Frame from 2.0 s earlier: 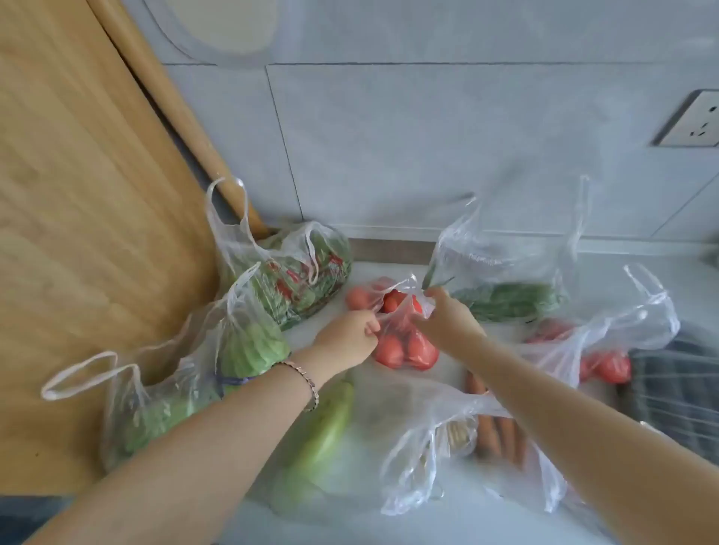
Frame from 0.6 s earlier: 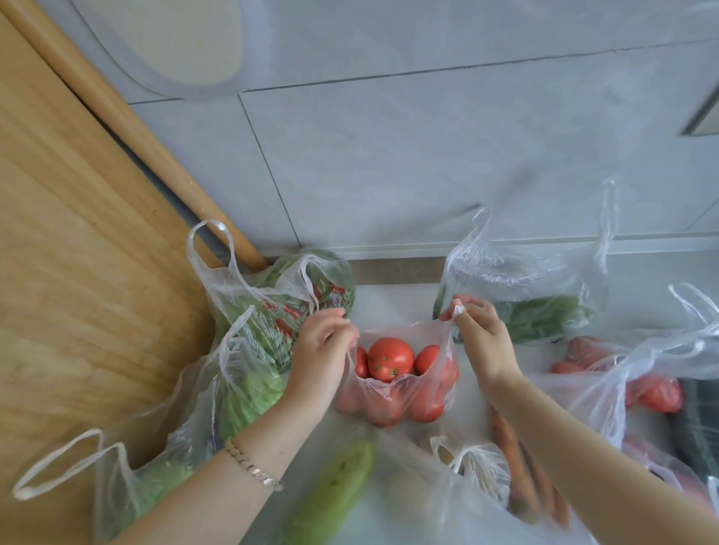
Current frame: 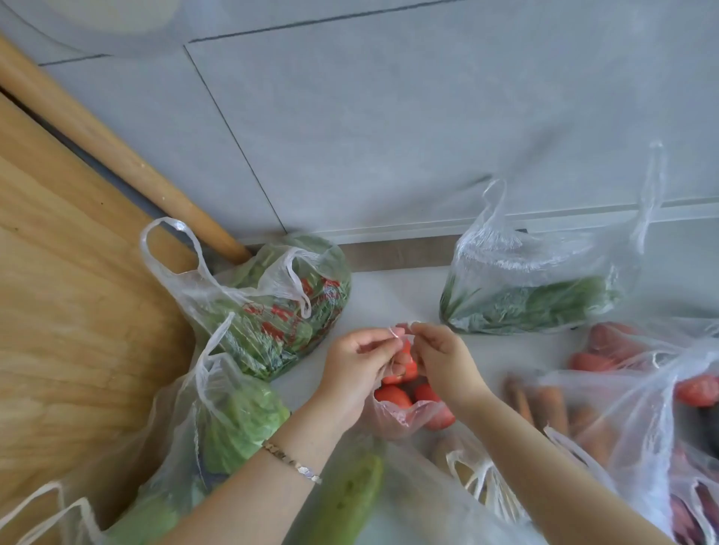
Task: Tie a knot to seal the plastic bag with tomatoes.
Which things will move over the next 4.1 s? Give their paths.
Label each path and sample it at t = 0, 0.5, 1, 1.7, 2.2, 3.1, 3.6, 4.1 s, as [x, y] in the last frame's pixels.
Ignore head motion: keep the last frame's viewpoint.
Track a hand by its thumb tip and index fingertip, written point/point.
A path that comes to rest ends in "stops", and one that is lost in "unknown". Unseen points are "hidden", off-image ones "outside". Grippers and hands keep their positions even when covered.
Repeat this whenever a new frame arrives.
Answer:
small clear bag of tomatoes: [407, 399] [405, 398] [405, 392] [402, 398] [397, 385] [403, 390] stops
left hand: [401, 345]/[405, 337] [413, 358]/[409, 350] [417, 374]/[395, 385] [401, 349]/[383, 357] [332, 348]/[324, 351] [408, 339]/[414, 347] [386, 328]/[392, 331] [421, 328]/[412, 322]
right hand: [414, 338]/[393, 340] [404, 371]/[398, 378] [430, 349]/[421, 366] [405, 369]/[403, 354] [453, 379]/[461, 400] [413, 323]/[412, 317] [401, 351]/[392, 355] [390, 358]/[410, 379]

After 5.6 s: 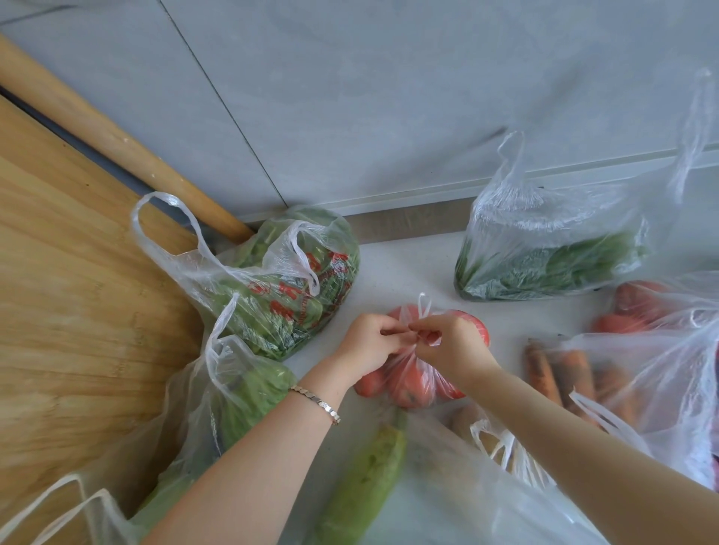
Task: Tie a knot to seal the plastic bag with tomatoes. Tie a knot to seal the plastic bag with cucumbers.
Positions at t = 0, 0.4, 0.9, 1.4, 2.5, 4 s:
small clear bag of tomatoes: [417, 362] [418, 362] [418, 365] [420, 361] [431, 418] [431, 418]
clear bag of pale green cucumbers: [365, 483] [365, 483] [365, 483] [365, 483] [430, 440] [361, 449]
left hand: [417, 334]/[416, 331] [415, 335]/[416, 335] [418, 331]/[415, 329] [392, 331]/[398, 339] [383, 472]/[380, 449] [299, 435]/[280, 466]
right hand: [418, 339]/[407, 320] [418, 338]/[412, 331] [426, 349]/[409, 341] [441, 384]/[437, 370] [465, 415]/[438, 411] [437, 384]/[462, 425]

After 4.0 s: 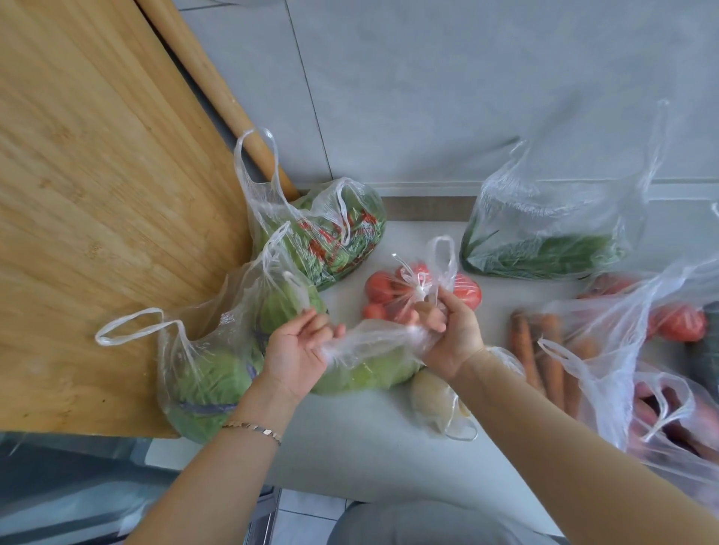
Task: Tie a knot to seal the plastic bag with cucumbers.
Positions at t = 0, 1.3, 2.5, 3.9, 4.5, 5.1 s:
clear bag of pale green cucumbers: [362, 362] [362, 387] [357, 376] [359, 396] [361, 391] [375, 388]
left hand: [324, 307]/[309, 318] [398, 345]/[409, 357] [314, 318]/[322, 326] [356, 294]/[359, 325] [390, 330]/[387, 343] [381, 344]/[381, 358]
right hand: [431, 284]/[443, 303] [409, 351]/[406, 359] [423, 332]/[406, 361] [376, 363]/[386, 384] [386, 345]/[382, 358] [384, 339]/[399, 335]

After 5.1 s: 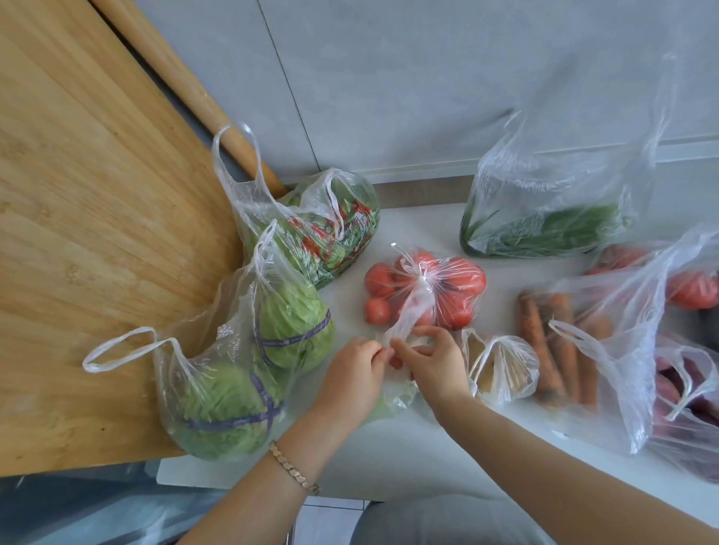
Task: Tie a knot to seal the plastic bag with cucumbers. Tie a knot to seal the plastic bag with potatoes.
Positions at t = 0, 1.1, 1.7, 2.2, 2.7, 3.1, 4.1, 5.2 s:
clear bag of pale green cucumbers: [388, 393] [378, 393] [363, 399] [364, 387] [356, 386] stops
clear bag of potatoes: [489, 371] [489, 371] [489, 371] [489, 371] [501, 374] [520, 380] [484, 404] [481, 415]
left hand: [388, 343]/[389, 356] [379, 348]/[381, 358] [363, 342]/[359, 366] [415, 349]/[419, 343] [465, 444]/[482, 404] [429, 356]/[433, 354] [380, 334]/[398, 348] [448, 376]/[455, 375]
right hand: [390, 337]/[406, 332] [389, 364]/[388, 355] [393, 380]/[394, 387] [493, 333]/[469, 319] [498, 349]/[491, 333] [527, 340]/[563, 363] [564, 359]/[533, 335] [481, 360]/[492, 373]

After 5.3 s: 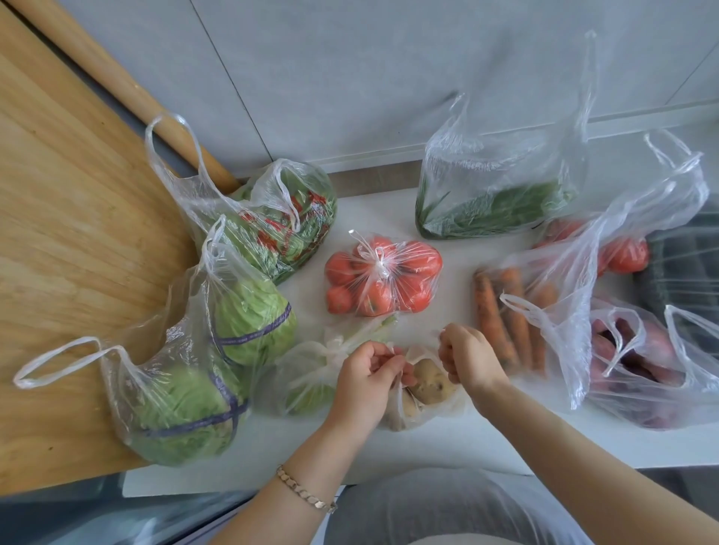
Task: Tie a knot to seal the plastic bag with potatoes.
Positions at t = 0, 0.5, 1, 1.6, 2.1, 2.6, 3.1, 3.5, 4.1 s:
left hand: [401, 356]/[402, 357] [417, 359]/[415, 340] [423, 371]/[412, 374] [406, 347]/[403, 354] [406, 349]/[402, 357] [387, 340]/[382, 347] [342, 372]/[337, 374] [392, 338]/[403, 347] [410, 346]/[412, 338]
right hand: [444, 340]/[452, 350] [416, 355]/[401, 362] [416, 361]/[425, 391] [418, 368]/[403, 368] [422, 356]/[417, 367] [427, 336]/[441, 369] [474, 381]/[477, 401] [416, 343]/[410, 344] [412, 354]/[407, 350]

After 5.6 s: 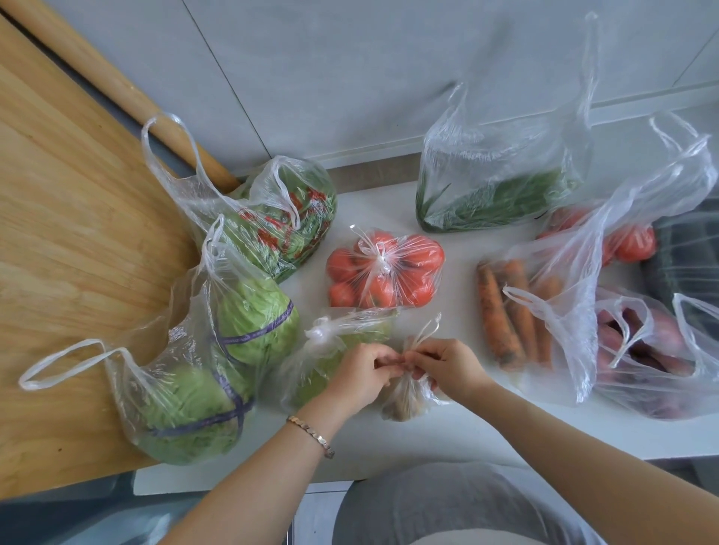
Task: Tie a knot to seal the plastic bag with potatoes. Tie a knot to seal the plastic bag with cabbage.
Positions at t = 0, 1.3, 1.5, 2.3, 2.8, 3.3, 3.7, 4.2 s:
left hand: [407, 363]/[409, 357] [407, 364]/[409, 365] [409, 363]/[407, 363] [411, 364]/[413, 376] [394, 356]/[401, 370] [352, 326]/[364, 313] [151, 342]/[118, 343] [180, 342]/[170, 342]
right hand: [408, 356]/[406, 367] [409, 369]/[404, 367] [411, 372]/[411, 370] [416, 382]/[417, 373] [425, 363]/[425, 380] [401, 335]/[407, 334] [232, 289]/[246, 278] [201, 266]/[210, 270]

